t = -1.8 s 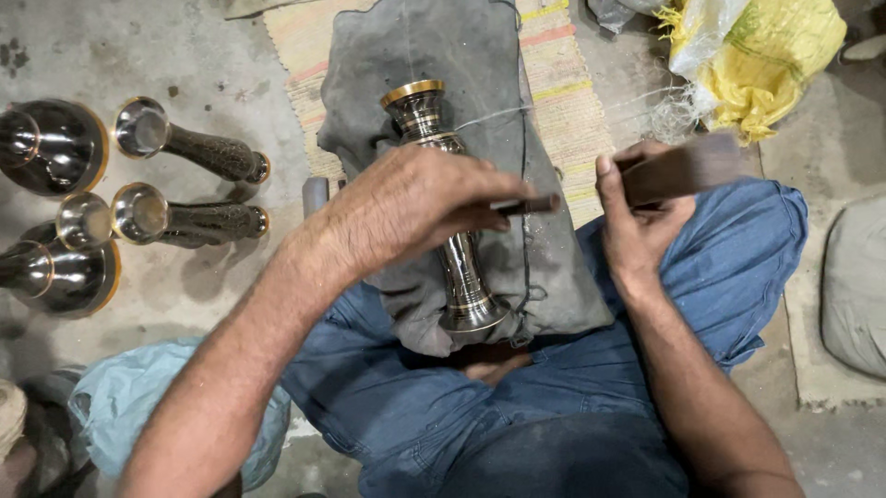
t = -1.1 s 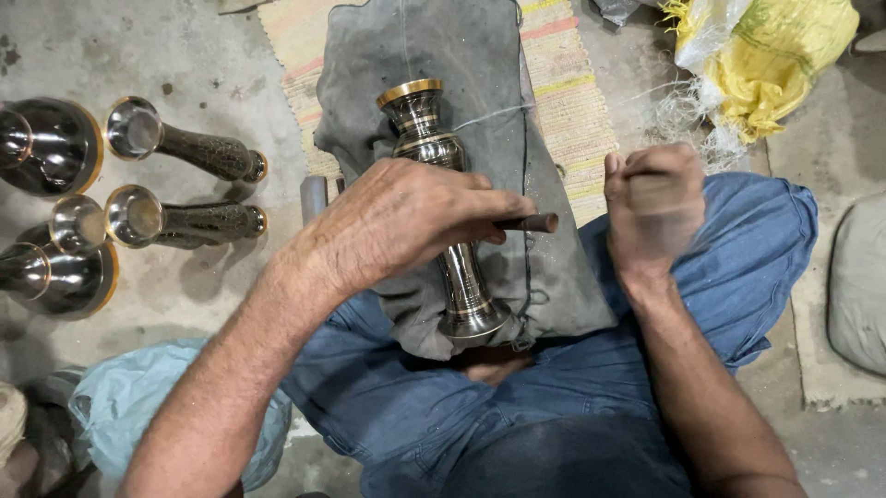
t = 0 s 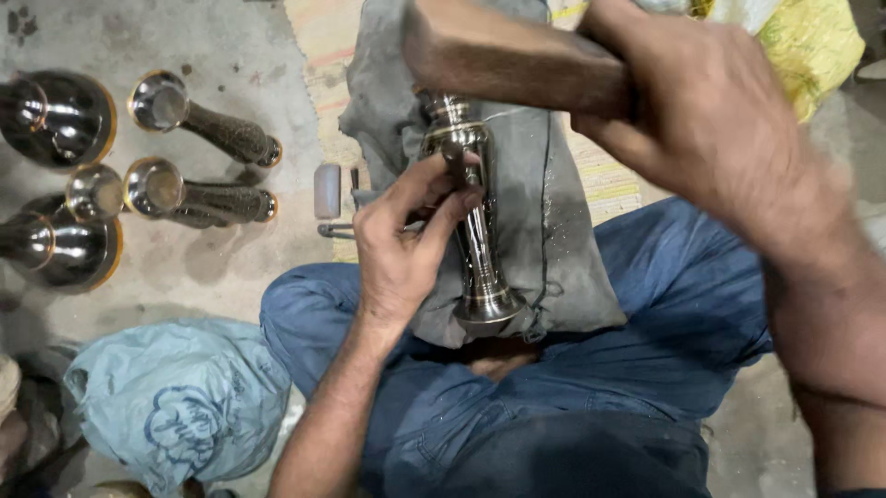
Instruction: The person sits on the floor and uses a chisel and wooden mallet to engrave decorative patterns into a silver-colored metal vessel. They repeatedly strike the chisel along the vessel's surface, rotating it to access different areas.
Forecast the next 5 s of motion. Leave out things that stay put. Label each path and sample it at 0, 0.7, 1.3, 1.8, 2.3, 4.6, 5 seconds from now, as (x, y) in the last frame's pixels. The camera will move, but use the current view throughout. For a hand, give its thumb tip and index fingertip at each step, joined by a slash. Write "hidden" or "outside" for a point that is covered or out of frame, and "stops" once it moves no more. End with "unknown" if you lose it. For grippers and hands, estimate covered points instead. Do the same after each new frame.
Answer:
wooden mallet: (554, 69) (486, 122) (544, 93) (680, 146) (670, 225) (384, 145) (458, 111)
small metal chisel: (458, 172) (444, 188) (443, 184) (540, 190) (544, 229) (408, 224) (444, 196)
left hand: (465, 200)/(455, 169) (451, 204)/(438, 194) (473, 204)/(451, 185) (529, 219)/(545, 176) (518, 237)/(550, 215) (426, 215)/(404, 208) (460, 219)/(449, 198)
right hand: (582, 115)/(601, 67) (526, 99)/(530, 64) (586, 113)/(596, 71) (615, 166)/(642, 155) (655, 178)/(670, 185) (453, 48)/(459, 22) (521, 81)/(515, 57)

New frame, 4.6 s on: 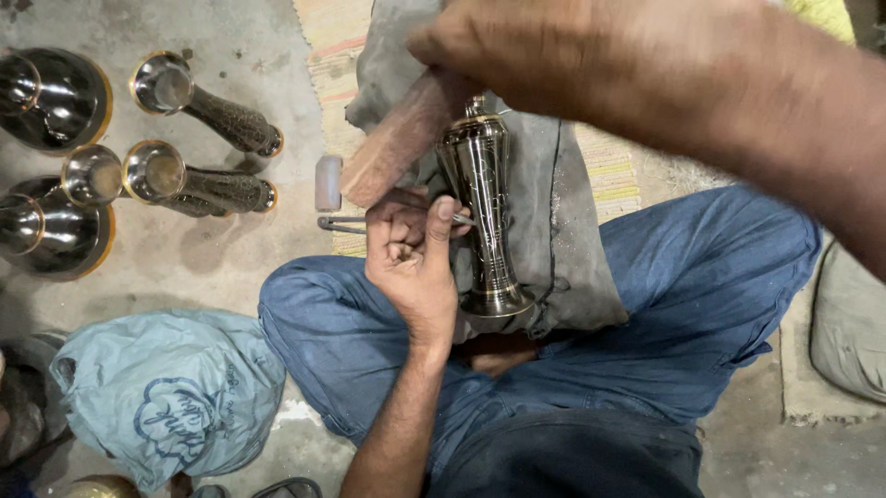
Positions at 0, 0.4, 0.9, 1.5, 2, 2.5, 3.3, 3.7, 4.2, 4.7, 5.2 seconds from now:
wooden mallet: (413, 127) (493, 93) (640, 189) (635, 221) (658, 200) (686, 130) (425, 115) (420, 122) (412, 132) (516, 100) (650, 124)
small metal chisel: (426, 212) (465, 184) (536, 195) (532, 218) (528, 215) (474, 197) (421, 204) (422, 200) (425, 209) (473, 178) (510, 182)
left hand: (445, 203)/(422, 195) (481, 207)/(470, 186) (530, 216)/(548, 172) (513, 231)/(547, 200) (503, 230)/(536, 192) (470, 219)/(484, 192) (440, 210)/(428, 194) (441, 209)/(429, 198) (442, 208)/(424, 200) (487, 206)/(481, 176) (505, 213)/(511, 176)
right hand: (490, 29)/(498, 3) (558, 65)/(557, 38) (653, 155)/(681, 152) (645, 161)/(675, 173) (639, 148)/(670, 146) (618, 128)/(639, 110) (488, 89)/(485, 54) unknown

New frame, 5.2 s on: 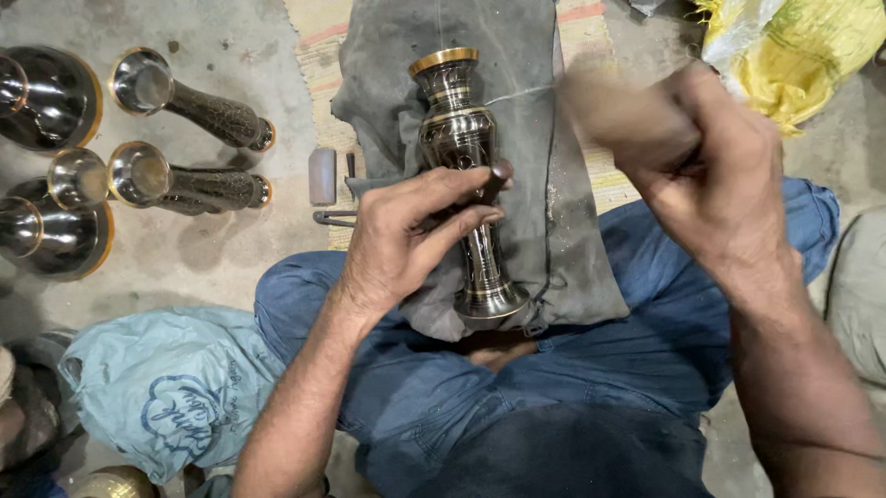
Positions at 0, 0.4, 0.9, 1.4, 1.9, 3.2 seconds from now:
wooden mallet: (640, 122) (729, 215) (546, 102) (394, 92) (577, 63) (609, 89)
small metal chisel: (490, 187) (508, 239) (361, 204) (369, 197) (488, 175) (489, 179)
slim engraved metal vase with gold rim: (465, 166) (465, 166) (465, 166) (462, 198) (468, 193) (468, 193)
left hand: (485, 220)/(490, 181) (478, 249)/(513, 213) (394, 215)/(387, 191) (407, 237)/(386, 205) (501, 213)/(491, 163) (488, 216)/(477, 177)
right hand: (620, 149)/(644, 118) (625, 154)/(643, 159) (527, 164)/(553, 62) (415, 169)/(432, 60) (575, 130)/(606, 64) (611, 146)/(624, 94)

